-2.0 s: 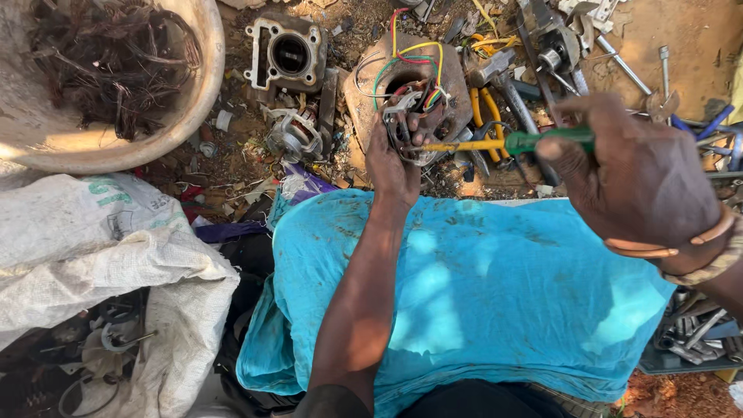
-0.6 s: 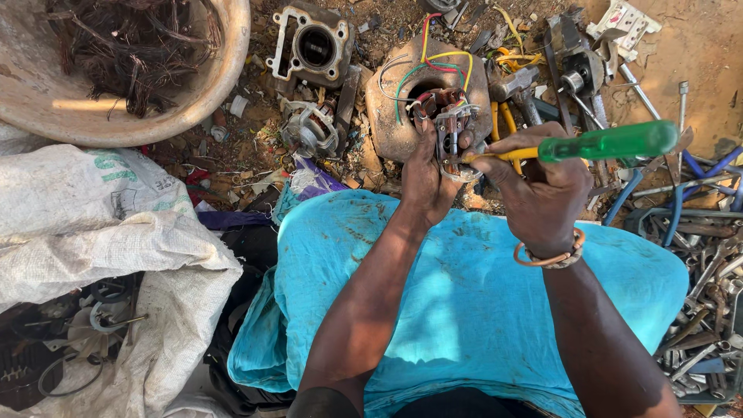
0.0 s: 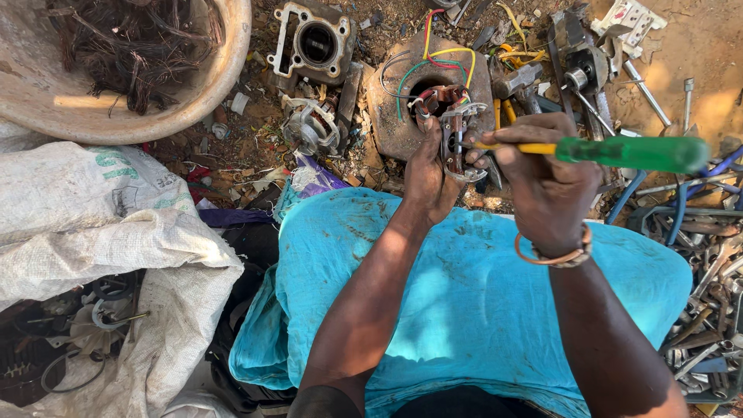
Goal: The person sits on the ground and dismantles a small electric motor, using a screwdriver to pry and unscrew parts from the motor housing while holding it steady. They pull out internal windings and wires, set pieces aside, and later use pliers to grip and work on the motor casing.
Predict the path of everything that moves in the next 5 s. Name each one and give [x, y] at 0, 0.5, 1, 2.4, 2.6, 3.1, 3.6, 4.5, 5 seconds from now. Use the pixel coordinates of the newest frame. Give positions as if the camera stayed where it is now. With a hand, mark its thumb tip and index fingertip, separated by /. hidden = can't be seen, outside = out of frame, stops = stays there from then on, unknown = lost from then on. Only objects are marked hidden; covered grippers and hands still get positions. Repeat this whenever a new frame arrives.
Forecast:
green-handled screwdriver with yellow shaft: [563, 150] [454, 147] [367, 185] [566, 191] [532, 178] [548, 158] [564, 208] [570, 162] [513, 239]
silver metal motor housing bracket: [462, 142] [468, 125] [463, 127] [455, 137] [455, 142] [450, 140] [446, 142] [463, 151] [439, 149]
left hand: [427, 119]/[465, 116] [436, 126]/[465, 125] [431, 116]/[461, 118] [435, 120]/[445, 98] [435, 121]/[447, 101] [429, 123]/[440, 104] [420, 119]/[450, 112] [460, 139]/[470, 127] [412, 117]/[449, 115]
right hand: [494, 148]/[500, 136] [459, 170]/[474, 163] [399, 214]/[377, 172] [574, 187]/[583, 147] [562, 184]/[533, 168] [570, 183]/[559, 128] [556, 219]/[547, 200] [522, 195]/[562, 134] [519, 284]/[522, 242]

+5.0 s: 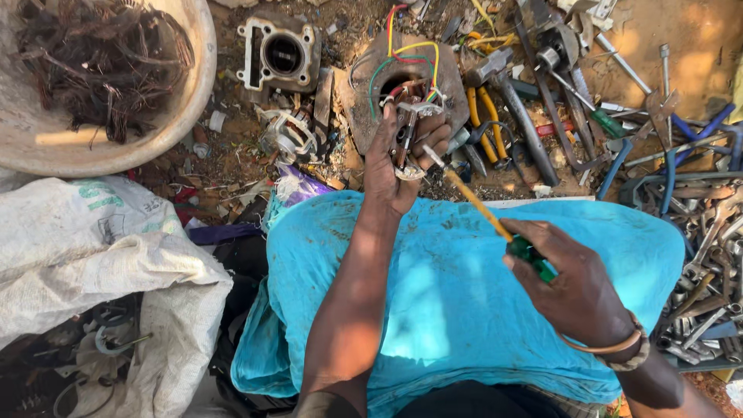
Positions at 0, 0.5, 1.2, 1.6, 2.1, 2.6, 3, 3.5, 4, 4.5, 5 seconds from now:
green-handled screwdriver with yellow shaft: [493, 221] [480, 203] [481, 202] [471, 185] [489, 164] [503, 114] [507, 118] [503, 109] [512, 106] [587, 76] [261, 229]
silver metal motor housing bracket: [414, 139] [413, 138] [416, 137] [407, 131] [399, 126] [413, 124] [417, 123] [420, 122] [421, 122] [415, 121] [423, 106]
left hand: [382, 112]/[420, 105] [381, 112]/[421, 106] [386, 110]/[420, 106] [376, 107]/[411, 109] [367, 107]/[411, 89] [381, 105]/[427, 92] [383, 103]/[430, 91] [385, 103]/[428, 95] [387, 103]/[431, 98] [382, 102]/[434, 100] [392, 97]/[422, 94]
right hand: [504, 265]/[503, 222] [506, 240]/[500, 219] [507, 221]/[488, 204] [503, 221]/[478, 181] [522, 198]/[532, 174] [473, 128]/[497, 97] [450, 132]/[468, 107] [443, 134]/[453, 102] [458, 126]/[466, 97] [545, 92]/[541, 93] [209, 263]/[203, 236]

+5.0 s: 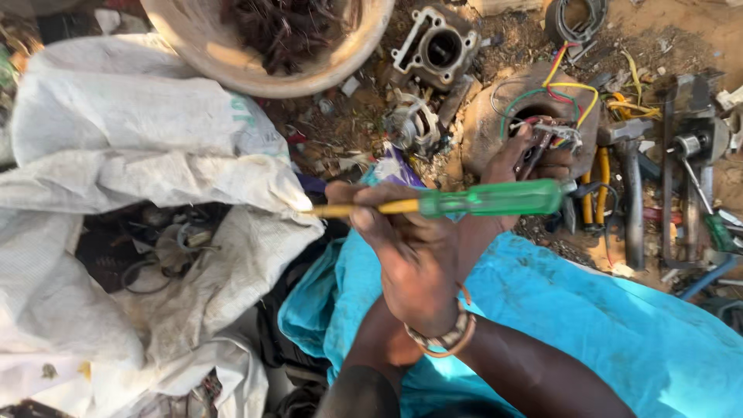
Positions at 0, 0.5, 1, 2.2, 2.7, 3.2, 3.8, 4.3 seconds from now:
green-handled screwdriver with yellow shaft: [424, 204] [668, 277] [570, 285] [546, 266] [541, 270] [567, 253] [613, 216] [660, 194]
silver metal motor housing bracket: [548, 149] [546, 163] [528, 166] [505, 163] [524, 168] [506, 153] [509, 158] [524, 159]
left hand: [522, 129]/[551, 137] [516, 133]/[551, 138] [502, 132]/[537, 136] [482, 133]/[516, 142] [487, 135]/[516, 149] [475, 131]/[507, 138] [483, 138]/[509, 142] [492, 144]/[523, 137]
right hand: [365, 214]/[371, 189] [679, 322]/[641, 259] [583, 323]/[591, 295] [557, 303]/[567, 279] [566, 292]/[538, 279] [575, 279]/[600, 250] [638, 248]/[667, 238] [647, 179]/[680, 170]

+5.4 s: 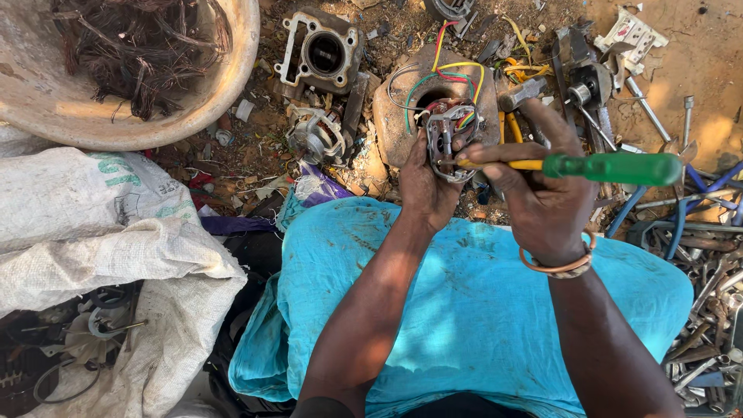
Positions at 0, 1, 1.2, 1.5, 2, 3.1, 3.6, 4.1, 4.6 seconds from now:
green-handled screwdriver with yellow shaft: [548, 165] [510, 136] [380, 235] [531, 146] [542, 138] [506, 162] [535, 158] [384, 258] [585, 206]
silver metal motor housing bracket: [450, 143] [456, 147] [460, 145] [454, 151] [476, 171] [475, 155] [464, 151] [453, 156] [471, 149]
dark metal rod from the motor: hidden hidden hidden hidden [468, 174] [467, 161] [490, 153] [261, 273] [76, 374]
left hand: [419, 136]/[447, 126] [424, 130]/[451, 130] [425, 117]/[458, 133] [423, 124]/[457, 118] [458, 133]/[482, 143] [444, 127]/[468, 124] [433, 133]/[446, 123] [420, 132]/[450, 122] [482, 166]/[451, 107]
right hand: [487, 165]/[526, 113] [473, 159]/[479, 158] [358, 237]/[362, 203] [477, 150]/[484, 143] [509, 170]/[489, 139] [476, 157]/[479, 147] [503, 146]/[505, 144] [360, 273]/[364, 238] [572, 212]/[579, 196]

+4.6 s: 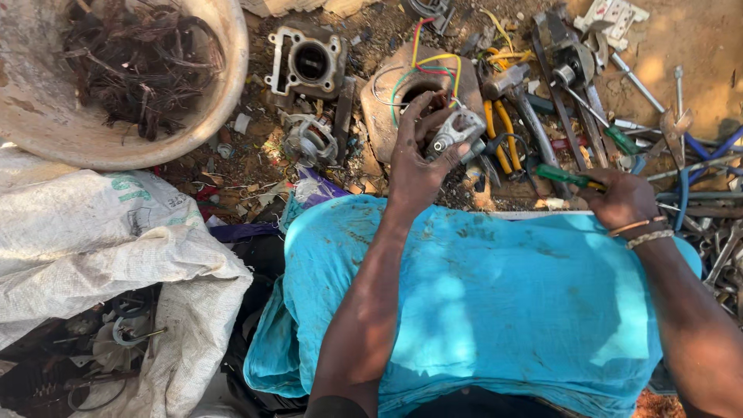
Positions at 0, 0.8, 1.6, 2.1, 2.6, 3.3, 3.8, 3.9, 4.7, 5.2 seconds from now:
green-handled screwdriver with yellow shaft: [584, 182] [621, 172] stops
silver metal motor housing bracket: [455, 132] [417, 131] [467, 178] [482, 167] [502, 159] [515, 138] [503, 131] [502, 131] [518, 130] [481, 146]
yellow-handled pliers: hidden [518, 114] [701, 96] [609, 149] [573, 158] [535, 175] [535, 163] [534, 163] [527, 160] [550, 149]
left hand: [467, 148]/[432, 94] [400, 136]/[399, 108] [447, 167]/[465, 154] [486, 182]/[473, 168] [515, 165]/[492, 136] [540, 140]/[518, 115] [531, 135]/[511, 108] [530, 134]/[510, 109] [550, 129]/[522, 128] [508, 145]/[484, 154]
right hand: [569, 188]/[575, 172] [498, 121]/[515, 125] [613, 147]/[614, 88] [552, 175]/[540, 158] [537, 180]/[517, 167] [517, 193]/[502, 173] [517, 187]/[520, 152] [518, 188]/[519, 152] [507, 177]/[513, 162] [534, 164]/[553, 129]

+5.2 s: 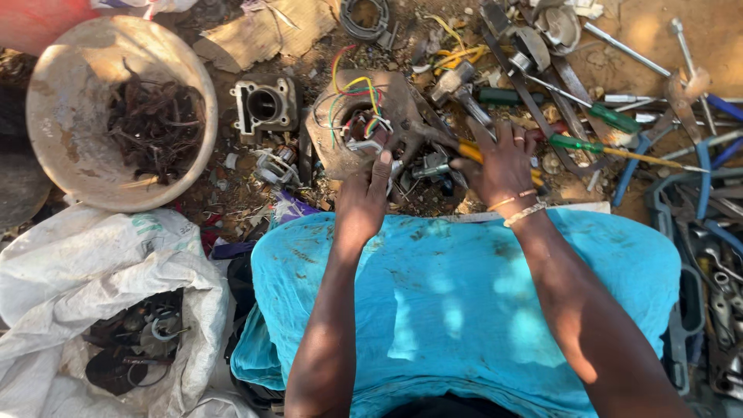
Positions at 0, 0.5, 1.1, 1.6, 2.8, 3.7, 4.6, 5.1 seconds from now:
silver metal motor housing bracket: [374, 157] [410, 160] [415, 159] [414, 159] [406, 168] [364, 163] [346, 155] [338, 149]
yellow-handled pliers: [462, 146] [494, 151] [494, 151] [494, 151] [494, 151] hidden [480, 149] [419, 174]
left hand: [388, 153]/[392, 161] [423, 160]/[419, 169] [429, 164]/[421, 180] [429, 164]/[415, 183] [419, 178]/[392, 199] [361, 161]/[374, 150] [353, 160]/[359, 136] [361, 163]/[356, 141]
right hand: [458, 163]/[467, 125] [439, 173]/[436, 182] [442, 168]/[435, 185] [442, 173]/[431, 192] [418, 196]/[422, 206] [317, 219]/[318, 176] [491, 157]/[498, 150] [415, 196]/[413, 179]

